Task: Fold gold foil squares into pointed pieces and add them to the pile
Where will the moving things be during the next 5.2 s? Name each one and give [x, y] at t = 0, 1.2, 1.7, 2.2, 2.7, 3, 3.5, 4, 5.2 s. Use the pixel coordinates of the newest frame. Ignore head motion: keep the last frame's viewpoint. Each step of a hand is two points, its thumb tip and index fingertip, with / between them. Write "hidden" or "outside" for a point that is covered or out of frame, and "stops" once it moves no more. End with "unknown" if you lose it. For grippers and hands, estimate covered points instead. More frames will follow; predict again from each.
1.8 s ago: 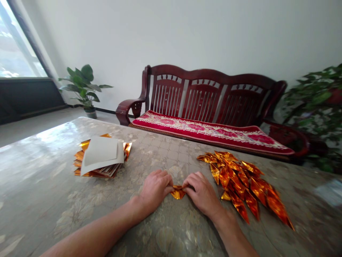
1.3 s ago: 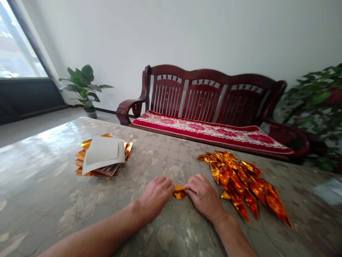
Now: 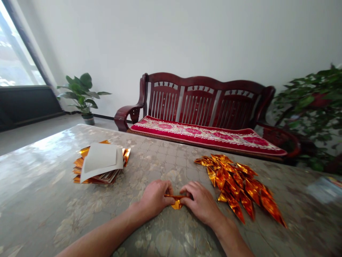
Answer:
gold foil sheet with white backing: [176, 202] [174, 193] [177, 195] [176, 195] [175, 196] [177, 194] [178, 196] [178, 194] [178, 192]
left hand: [172, 199]/[170, 196] [175, 185]/[174, 189] [175, 189]/[174, 192] [175, 188]/[174, 196] [178, 188]/[174, 194] [179, 193]/[174, 191] [175, 188]/[172, 189] [174, 188]/[177, 196] [177, 193]/[175, 185]
right hand: [184, 197]/[183, 197] [177, 193]/[177, 201] [178, 191]/[177, 195] [178, 193]/[178, 197] [178, 192]/[178, 196] [180, 191]/[178, 194] [182, 188]/[178, 193] [183, 187]/[178, 190] [182, 188]/[180, 190]

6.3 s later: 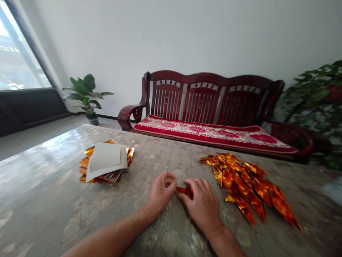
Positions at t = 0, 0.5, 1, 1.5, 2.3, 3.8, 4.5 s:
gold foil sheet with white backing: [184, 191] [182, 183] [183, 183] [183, 184] [182, 187] [185, 190] [182, 186]
left hand: [175, 183]/[175, 180] [172, 188]/[176, 181] [175, 189]/[179, 189] [175, 190]/[178, 189] [176, 191]/[179, 189] [175, 200]/[184, 205] [173, 196]/[181, 201]
right hand: [182, 193]/[185, 184] [185, 192]/[184, 195] [185, 193]/[182, 191] [181, 194]/[180, 197] [184, 185]/[183, 188] [199, 187]/[195, 190] [186, 203]/[181, 199]

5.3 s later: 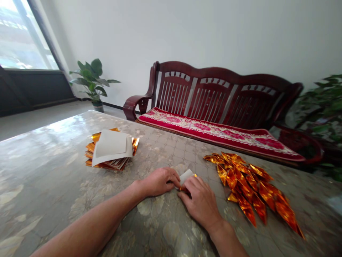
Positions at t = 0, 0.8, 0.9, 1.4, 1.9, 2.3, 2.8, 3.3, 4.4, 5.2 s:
left hand: [174, 184]/[182, 190] [171, 184]/[178, 189] [171, 184]/[177, 189] [173, 185]/[176, 189] [175, 184]/[174, 190] [176, 184]/[175, 191] [177, 183]/[174, 189] [175, 183]/[174, 185] [177, 196]/[178, 195] [190, 196]/[186, 198]
right hand: [183, 190]/[184, 191] [183, 186]/[183, 189] [184, 186]/[183, 190] [184, 186]/[184, 189] [183, 187]/[184, 190] [185, 186]/[186, 191] [187, 185]/[188, 190] [187, 184]/[188, 188] [187, 186]/[187, 186] [200, 180]/[199, 174]

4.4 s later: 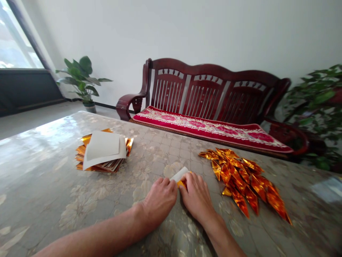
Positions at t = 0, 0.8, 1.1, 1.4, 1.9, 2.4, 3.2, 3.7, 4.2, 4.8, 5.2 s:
gold foil sheet with white backing: [180, 179] [186, 182] [186, 184] [186, 186] stops
left hand: [173, 194]/[174, 193] [186, 193]/[182, 195] [187, 194]/[184, 196] [185, 195]/[184, 193] [185, 198]/[185, 192] [186, 198]/[185, 190] [186, 198]/[185, 190] [187, 197]/[186, 191] [187, 198]/[185, 190] stops
right hand: [183, 184]/[183, 183] [195, 177]/[195, 171] [193, 176]/[193, 176] [191, 177]/[190, 175] [189, 176]/[187, 178] [189, 176]/[187, 179] [188, 176]/[187, 179] [188, 175]/[186, 179] [187, 175]/[185, 180] [192, 181]/[183, 180] [190, 180]/[183, 179]

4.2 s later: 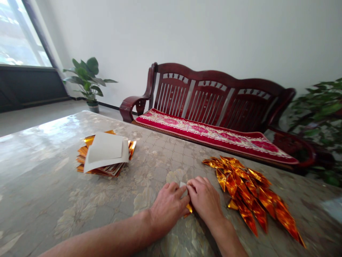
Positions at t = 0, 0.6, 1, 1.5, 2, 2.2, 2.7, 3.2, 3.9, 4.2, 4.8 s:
right hand: [191, 184]/[188, 189] [196, 191]/[186, 188] [193, 190]/[186, 187] [192, 190]/[184, 189] [193, 190]/[187, 185] [193, 192]/[187, 186] [193, 195]/[187, 188] [192, 194]/[186, 187] [203, 197]/[192, 199] [203, 197]/[193, 202] [209, 196]/[199, 198]

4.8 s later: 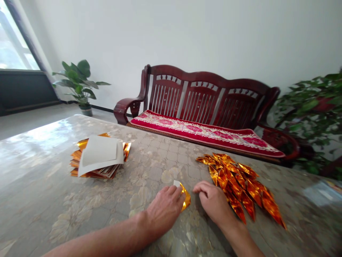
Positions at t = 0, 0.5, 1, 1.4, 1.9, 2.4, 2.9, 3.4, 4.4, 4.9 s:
left hand: [181, 204]/[185, 200] [180, 204]/[184, 199] [181, 205]/[183, 200] [183, 204]/[183, 200] [183, 200]/[179, 189] [179, 199]/[173, 184] [179, 202]/[175, 183] [180, 203]/[180, 180] [189, 191]/[186, 191] [186, 196]/[183, 202]
right hand: [202, 191]/[193, 194] [184, 182]/[184, 181] [181, 177]/[184, 180] [186, 187]/[188, 182] [184, 198]/[186, 190] [186, 195]/[185, 200] [185, 194]/[185, 190] [188, 201]/[188, 199] [187, 188]/[187, 182] [190, 191]/[190, 190]

